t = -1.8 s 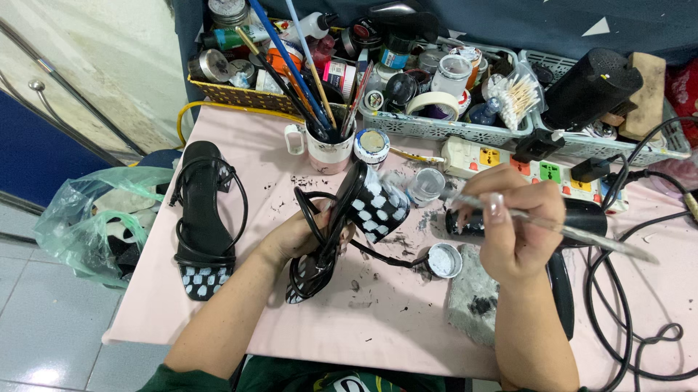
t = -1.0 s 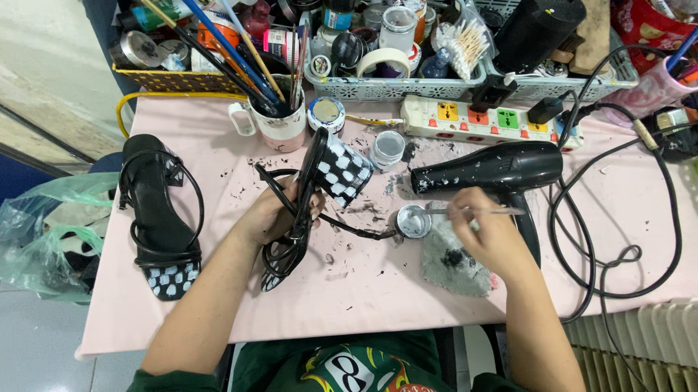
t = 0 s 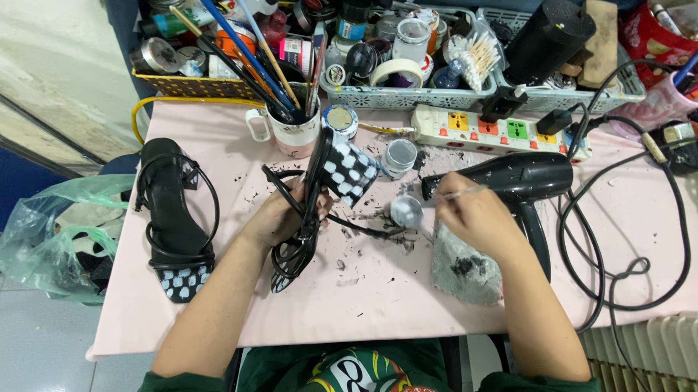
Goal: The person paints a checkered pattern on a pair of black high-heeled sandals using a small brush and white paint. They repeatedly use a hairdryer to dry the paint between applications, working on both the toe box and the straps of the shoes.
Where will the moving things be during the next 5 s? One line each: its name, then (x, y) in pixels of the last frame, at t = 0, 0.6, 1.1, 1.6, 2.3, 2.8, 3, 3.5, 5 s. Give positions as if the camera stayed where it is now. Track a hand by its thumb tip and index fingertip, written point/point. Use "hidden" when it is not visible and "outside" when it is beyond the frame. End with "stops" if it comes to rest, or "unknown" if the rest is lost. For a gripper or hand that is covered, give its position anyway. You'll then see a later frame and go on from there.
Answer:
long silver paintbrush: (449, 196) (494, 171) (491, 155) (494, 148) (512, 199) (515, 189) (515, 189) (500, 207) (490, 213)
left hand: (298, 187)/(317, 196) (293, 199)/(314, 209) (300, 201)/(316, 215) (302, 202)/(319, 214) (300, 199)/(316, 211) (296, 193)/(313, 205) (292, 194)/(314, 205) (294, 190)/(313, 200) (312, 187)/(326, 195)
right hand: (441, 203)/(445, 195) (476, 158)/(486, 161) (475, 146)/(481, 148) (482, 142)/(487, 144) (473, 184)/(486, 186) (483, 178)/(495, 177) (480, 179)/(493, 179) (459, 193)/(473, 195) (439, 186)/(453, 187)

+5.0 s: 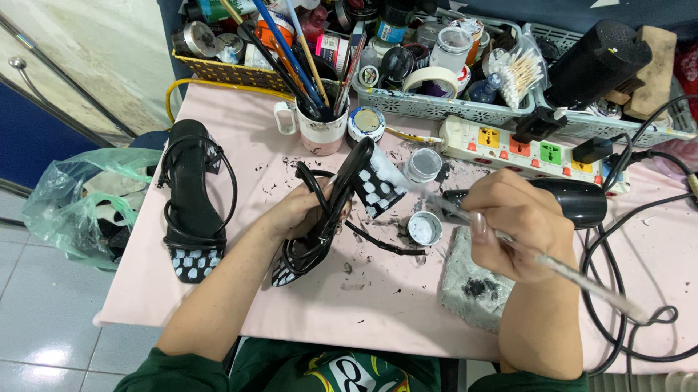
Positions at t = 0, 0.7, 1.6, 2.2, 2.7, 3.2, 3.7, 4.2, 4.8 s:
long silver paintbrush: (515, 244) (504, 234) (455, 147) (459, 223) (467, 222) (560, 224) (486, 215) (488, 218) (478, 221)
left hand: (331, 187)/(343, 197) (326, 183)/(344, 192) (326, 176)/(343, 179) (328, 179)/(342, 181) (323, 177)/(339, 178) (328, 182)/(346, 190) stops
right hand: (463, 206)/(478, 211) (464, 204)/(481, 210) (453, 149)/(458, 142) (449, 227)/(453, 221) (450, 228)/(453, 223) (534, 193)/(549, 198) (463, 186)/(474, 193) (459, 191)/(475, 197) (449, 199)/(461, 202)

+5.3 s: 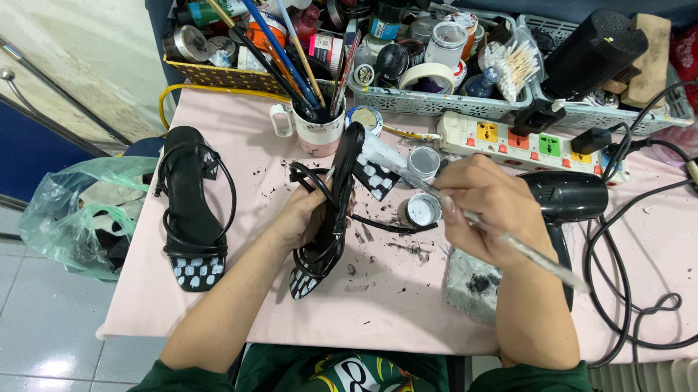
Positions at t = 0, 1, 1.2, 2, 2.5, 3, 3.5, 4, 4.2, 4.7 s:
long silver paintbrush: (476, 219) (506, 213) (514, 215) (513, 207) (512, 201) (517, 143) (459, 141) (439, 186) (454, 184) (512, 218)
left hand: (332, 182)/(347, 187) (328, 179)/(344, 180) (324, 176)/(342, 180) (322, 175)/(338, 181) (319, 173)/(335, 181) (323, 175)/(340, 176) (329, 180)/(345, 179) (332, 180)/(345, 181) (332, 180)/(347, 183) (335, 185)/(351, 190)
right hand: (442, 197)/(461, 199) (461, 191)/(477, 195) (470, 187)/(487, 194) (475, 183)/(494, 189) (479, 181)/(496, 185) (491, 146)/(499, 145) (451, 146)/(456, 140) (438, 183)/(441, 173) (450, 184)/(452, 178) (476, 194)/(497, 197)

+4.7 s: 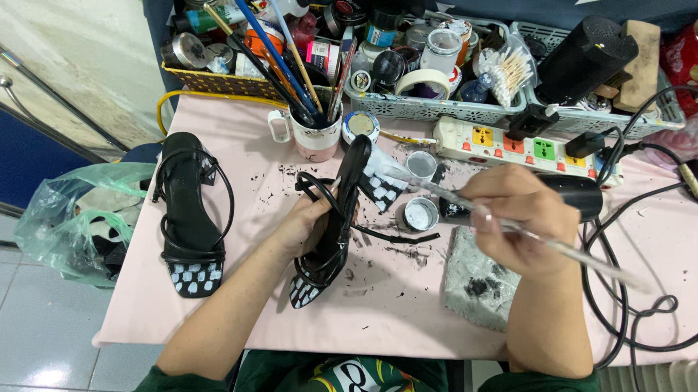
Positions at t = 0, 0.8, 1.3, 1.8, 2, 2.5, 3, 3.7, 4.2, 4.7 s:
long silver paintbrush: (507, 224) (494, 228) (487, 227) (486, 221) (492, 218) (488, 215) (506, 209) (485, 208) (485, 202) (501, 200)
left hand: (334, 194)/(349, 198) (335, 193)/(349, 193) (332, 187)/(347, 194) (330, 188)/(345, 192) (328, 186)/(343, 190) (323, 182)/(341, 188) (328, 184)/(345, 187) (326, 187)/(341, 186) (332, 191)/(346, 192) (325, 186)/(342, 187)
right hand: (471, 201)/(491, 204) (448, 206)/(464, 206) (452, 206)/(471, 205) (456, 206)/(474, 205) (461, 204)/(479, 204) (459, 201)/(479, 203) (469, 189)/(486, 193) (451, 184)/(469, 190) (461, 180)/(478, 188) (475, 179)/(487, 187)

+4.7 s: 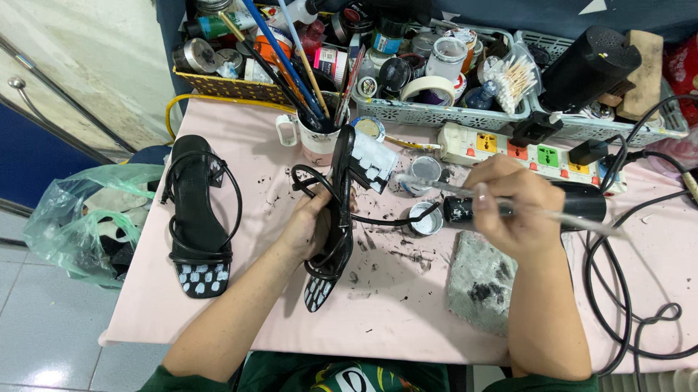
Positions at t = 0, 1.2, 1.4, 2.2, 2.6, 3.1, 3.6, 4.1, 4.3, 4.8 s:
long silver paintbrush: (505, 204) (480, 209) (494, 213) (459, 223) (469, 225) (471, 223) (467, 222) (461, 224) (461, 216) (471, 210)
right hand: (479, 183)/(492, 190) (455, 196)/(475, 201) (458, 191)/(475, 195) (427, 205)/(447, 208) (429, 201)/(447, 203) (432, 202)/(452, 207) (435, 204)/(454, 207) (432, 205)/(451, 210) (435, 200)/(455, 201) (442, 192)/(460, 195)

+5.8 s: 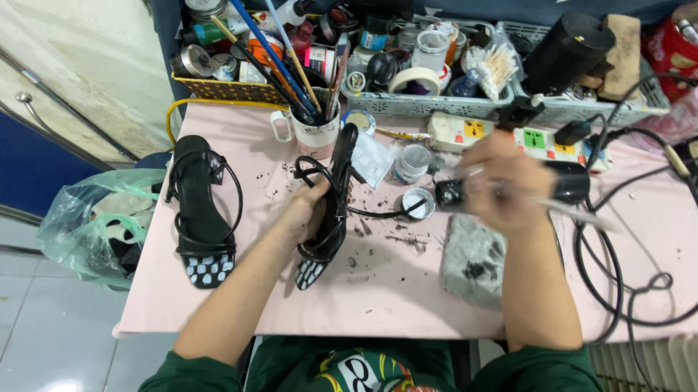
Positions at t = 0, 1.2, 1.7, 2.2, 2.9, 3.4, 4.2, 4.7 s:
black high-heeled sandal: (334, 204) (340, 230) (340, 231) (336, 225) (332, 221) (332, 225) (330, 222) (330, 220)
long silver paintbrush: (523, 198) (482, 287) stops
black hairdryer: (558, 183) (532, 179) (575, 184) (525, 196) (541, 204) (556, 232) (506, 186) (587, 239)
left hand: (327, 179)/(338, 179) (347, 238)/(361, 228) (348, 241)/(363, 230) (349, 236)/(364, 224) (346, 231)/(359, 220) (355, 233)/(358, 219) stops
right hand: (468, 168)/(479, 172) (518, 217)/(540, 212) (552, 242)/(576, 223) (540, 248)/(566, 239) (550, 243)/(571, 243) (566, 262)/(576, 248) (528, 220)/(543, 220) (562, 259)/(589, 248)

